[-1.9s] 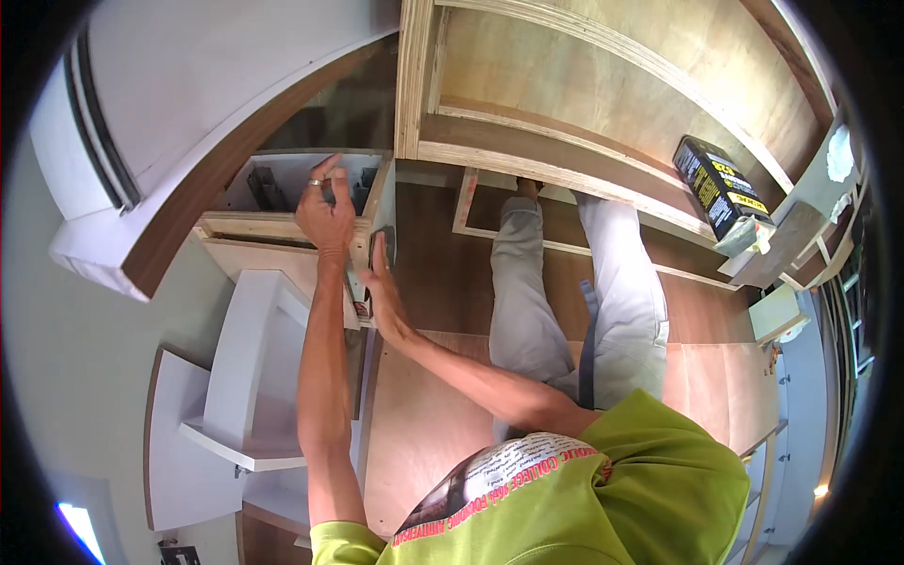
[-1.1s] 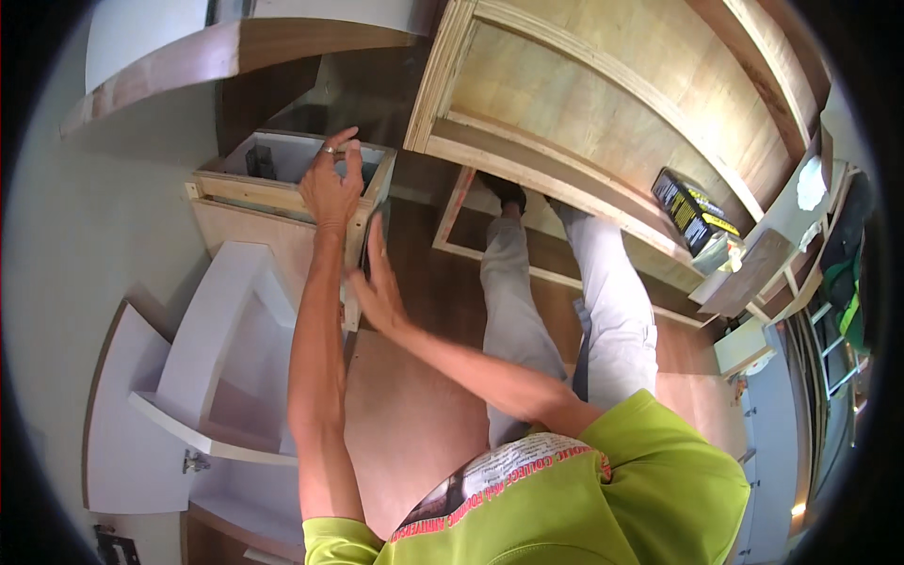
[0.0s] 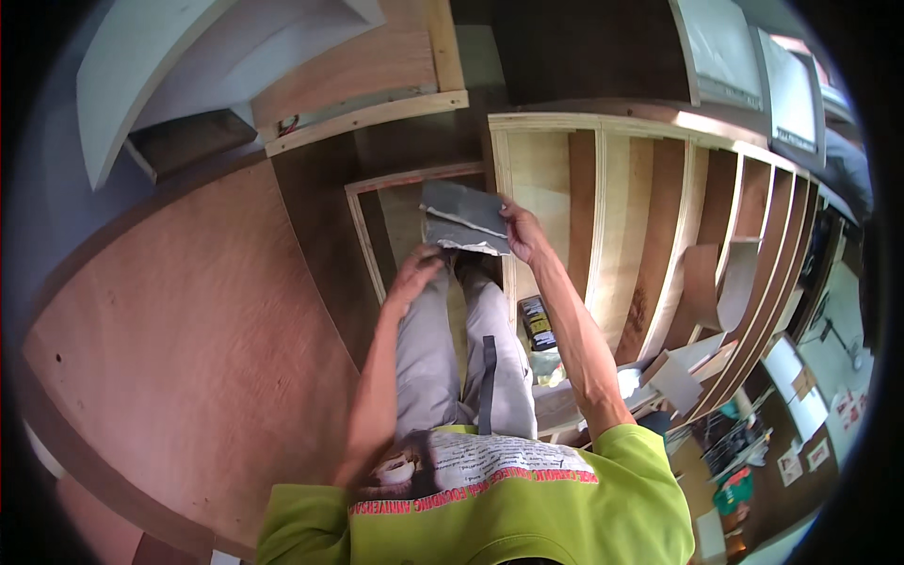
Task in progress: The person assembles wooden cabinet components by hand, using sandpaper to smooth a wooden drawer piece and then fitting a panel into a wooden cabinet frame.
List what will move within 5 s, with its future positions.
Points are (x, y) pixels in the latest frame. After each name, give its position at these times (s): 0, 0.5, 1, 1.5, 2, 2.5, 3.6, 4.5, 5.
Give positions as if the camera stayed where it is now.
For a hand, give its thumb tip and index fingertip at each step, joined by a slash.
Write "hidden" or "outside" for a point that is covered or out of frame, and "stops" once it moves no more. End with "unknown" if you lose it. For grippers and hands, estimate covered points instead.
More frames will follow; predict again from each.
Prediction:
dark gray sandpaper on a sanding block: (463, 218) (439, 178) (425, 165) (433, 126) (405, 130) (365, 151) (381, 146) (307, 165) (294, 168)
left hand: (425, 251)/(425, 238) (353, 208)/(400, 171) (461, 154)/(426, 158) (434, 128)/(435, 142) (348, 148)/(389, 132) (333, 167)/(343, 159) (360, 164)/(358, 165) (326, 166)/(344, 161) (329, 168)/(340, 164)
right hand: (501, 209)/(492, 193) (475, 163)/(467, 152) (469, 149)/(463, 154) (474, 103)/(458, 117) (468, 111)/(447, 106) (397, 113)/(381, 118) (410, 109)/(391, 113) (381, 128)/(372, 129) (384, 123)/(372, 120)

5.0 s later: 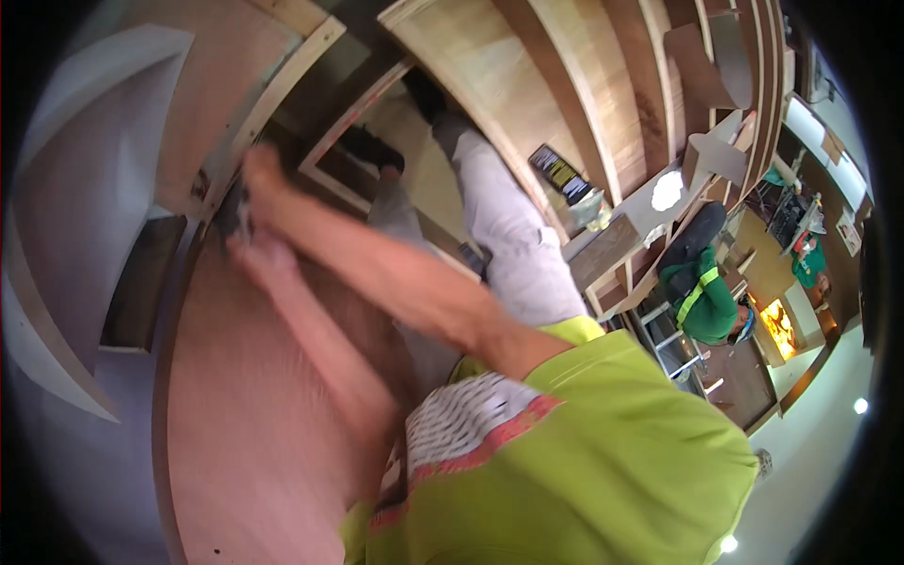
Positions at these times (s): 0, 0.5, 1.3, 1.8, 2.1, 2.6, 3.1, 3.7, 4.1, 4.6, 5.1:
dark gray sandpaper on a sanding block: (236, 209) (299, 121) (297, 108) (263, 145) (288, 118) (268, 140) (292, 106) (279, 159) (386, 148) (506, 166) (505, 120)
left hand: (265, 182)/(274, 167) (291, 151)/(295, 145) (281, 144)/(292, 131) (265, 161)/(277, 150) (269, 164)/(275, 152) (268, 150)/(279, 140) (288, 119)/(303, 107) (278, 191)/(279, 181) (322, 212)/(330, 196) (214, 274)/(220, 231) (387, 292)/(381, 271)
right hand: (283, 103)/(271, 107) (323, 69)/(294, 74) (339, 59)/(300, 59) (301, 89)/(279, 94) (323, 69)/(290, 76) (306, 86)/(287, 93) (349, 52)/(317, 56) (300, 109)/(279, 124) (422, 110)/(408, 120) (561, 179)/(543, 172) (559, 146)/(547, 145)

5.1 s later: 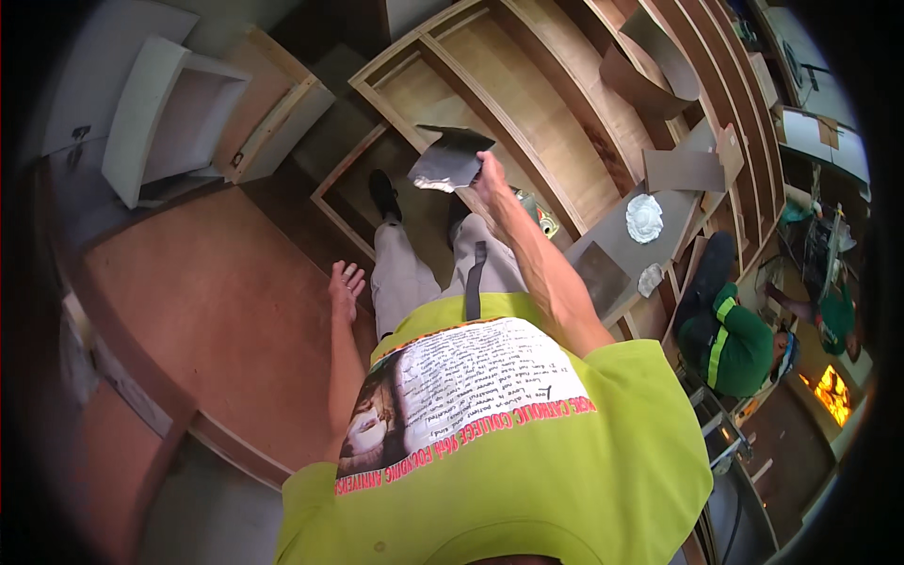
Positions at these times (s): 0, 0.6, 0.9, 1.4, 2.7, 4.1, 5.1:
dark gray sandpaper on a sanding block: (451, 158) (495, 51) stops
left hand: (331, 267)/(338, 265) (376, 222)/(369, 208) (552, 222)/(567, 200) (320, 236)/(322, 234) (397, 157)/(397, 155) (428, 233)/(426, 230) (512, 272)/(506, 273)
right hand: (470, 151)/(462, 154) (467, 159)/(455, 155) (527, 175)/(478, 159) (577, 170)/(550, 152) (483, 321)/(472, 312) (505, 339)/(500, 336) (562, 467)/(563, 459)

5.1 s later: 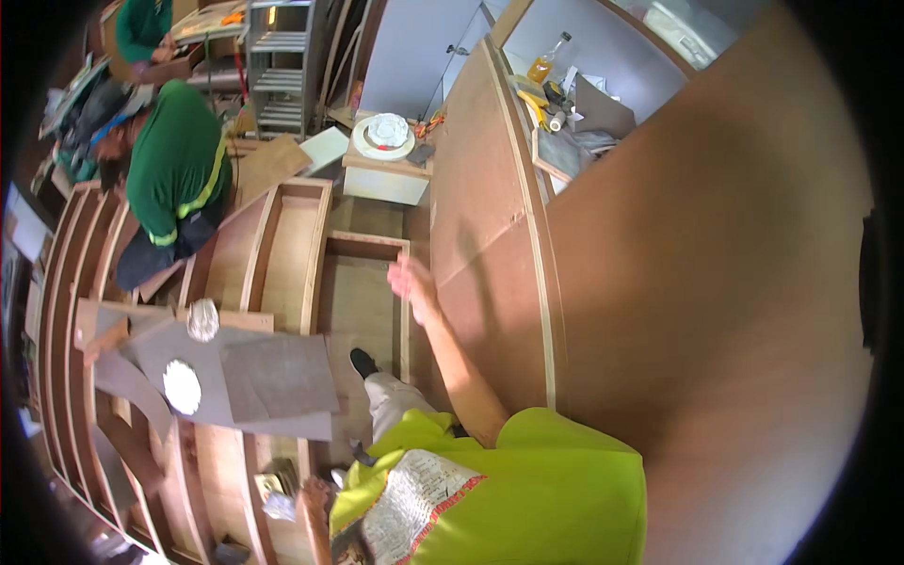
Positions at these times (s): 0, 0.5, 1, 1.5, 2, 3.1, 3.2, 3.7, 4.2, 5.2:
glossy white laminate sheet with brown back: (603, 107) (603, 107) (596, 100) (613, 72) hidden (243, 8) (175, 89) (162, 421) (202, 411) (192, 430)
left hand: (309, 476)/(314, 476) (284, 439)/(284, 434) (308, 443)/(312, 442) (284, 423)/(286, 422) (306, 443)/(310, 443) (246, 359)/(244, 347) (225, 358)/(225, 341) (201, 469)/(192, 450) (248, 493)/(229, 480) (237, 501)/(225, 494)
right hand: (407, 266)/(401, 260) (548, 49)/(558, 50) (569, 111)/(579, 109) (617, 77)/(620, 78) (602, 42)/(605, 39) outside (316, 7)/(305, 16) (205, 307)/(200, 310) (221, 358)/(215, 359) (311, 349)/(311, 354)

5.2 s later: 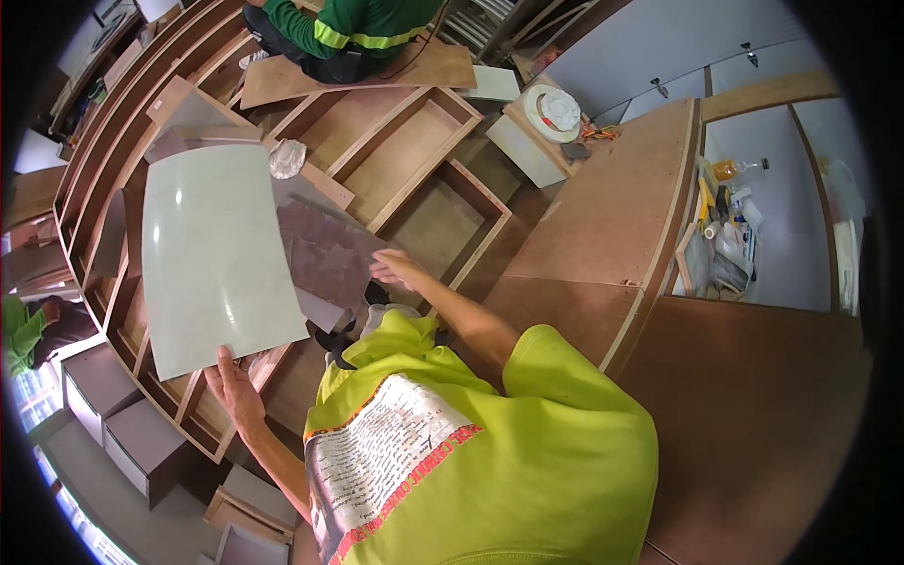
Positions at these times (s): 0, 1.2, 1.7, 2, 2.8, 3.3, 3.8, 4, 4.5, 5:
glossy white laminate sheet with brown back: (219, 258) (217, 278) (185, 331) (163, 384) (166, 446) (168, 446) (157, 450) (157, 427) (170, 448) (150, 403)
left hand: (218, 351)/(210, 335) (244, 375)/(239, 367) (223, 407)/(216, 387) (203, 442)/(197, 421) (207, 501)/(199, 484) (228, 504)/(218, 492) (227, 494)/(207, 478) (210, 508)/(197, 482) (206, 494)/(205, 472) (173, 449)/(177, 424)
right hand: (375, 255)/(371, 258) (426, 273)/(423, 274) (373, 251)/(369, 247) (250, 272)/(247, 263) (136, 352)/(129, 345) (168, 371)/(161, 354) (177, 417)/(175, 414) (174, 400)/(173, 394) (187, 427)/(183, 418) (323, 362)/(324, 355)

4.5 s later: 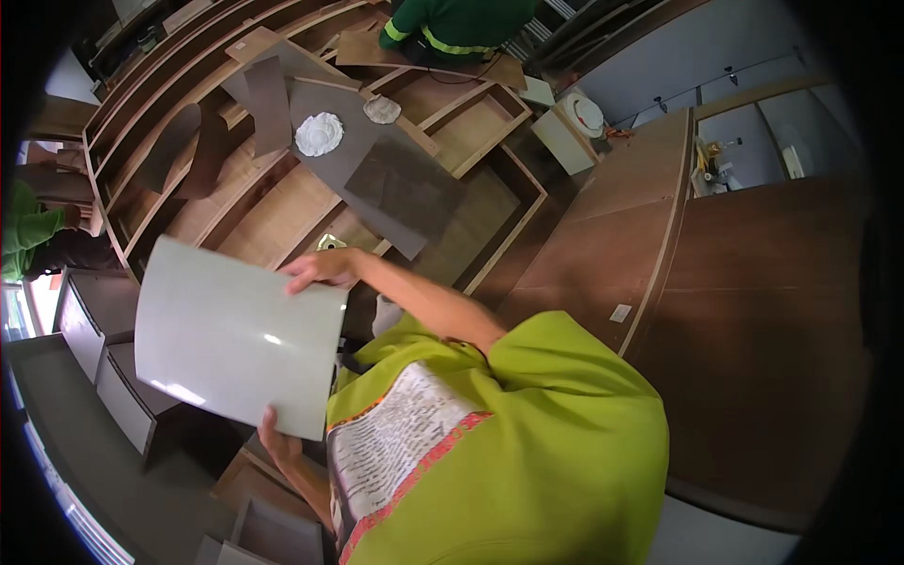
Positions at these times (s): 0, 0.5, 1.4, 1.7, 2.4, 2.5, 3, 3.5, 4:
dark gray sandpaper on a sanding block: (198, 300) (198, 300) (198, 300) (198, 300) (198, 300) (198, 300) (198, 300) (203, 297) (239, 308)
glossy white laminate sheet with brown back: (237, 336) (246, 252) (183, 272) (161, 414) (241, 411) (250, 402) (258, 393) (250, 388) (222, 379)
left hand: (270, 412)/(266, 389) (262, 316)/(266, 295) (254, 283)/(251, 261) (200, 409)/(191, 396) (256, 399)/(255, 397) (263, 395)/(264, 389) (271, 388)/(276, 384) (259, 382)/(269, 380) (238, 361)/(243, 359)
right hand: (293, 287)/(278, 288) (417, 273)/(412, 272) (394, 245)/(392, 250) (314, 235)/(312, 236) (325, 284)/(322, 285) (308, 283)/(305, 284) (230, 289)/(228, 275) (211, 291)/(214, 276) (248, 296)/(250, 291)

